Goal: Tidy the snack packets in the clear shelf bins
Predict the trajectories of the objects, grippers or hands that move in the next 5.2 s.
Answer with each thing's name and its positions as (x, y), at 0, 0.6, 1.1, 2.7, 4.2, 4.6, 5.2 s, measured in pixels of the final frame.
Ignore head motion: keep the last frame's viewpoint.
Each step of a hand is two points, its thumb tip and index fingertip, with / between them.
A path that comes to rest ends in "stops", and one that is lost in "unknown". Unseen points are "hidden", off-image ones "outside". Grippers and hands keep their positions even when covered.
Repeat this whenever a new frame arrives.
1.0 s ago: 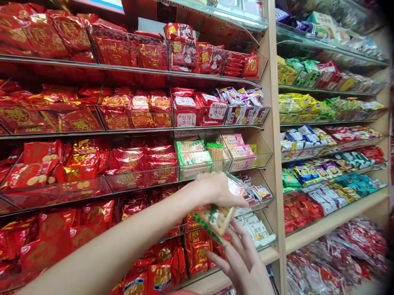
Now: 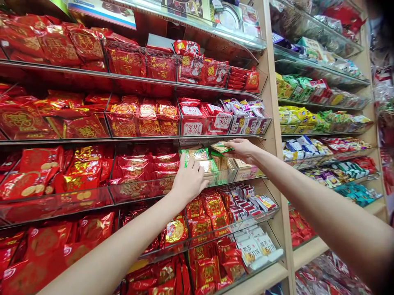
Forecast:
green-edged cracker packets: (222, 148) (216, 151) (213, 152) (217, 153) stops
left hand: (209, 181)/(201, 170) (206, 180)/(202, 169) (206, 164)/(200, 161) (149, 148)/(142, 156) (183, 170)/(178, 157) (180, 168)/(169, 163) (171, 155)/(160, 168)
right hand: (224, 144)/(224, 144) (217, 143)/(219, 144) (215, 145)/(217, 142) unknown

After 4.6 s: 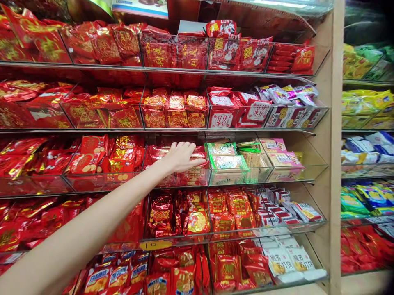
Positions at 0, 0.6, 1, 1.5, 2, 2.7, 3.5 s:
shiny red foil snack packet: hidden (194, 152) (188, 145) (189, 146) (191, 149) stops
left hand: (205, 161)/(193, 155) (197, 147)/(185, 159) (185, 140)/(187, 144) (185, 144)/(188, 145) (186, 150)/(191, 145) unknown

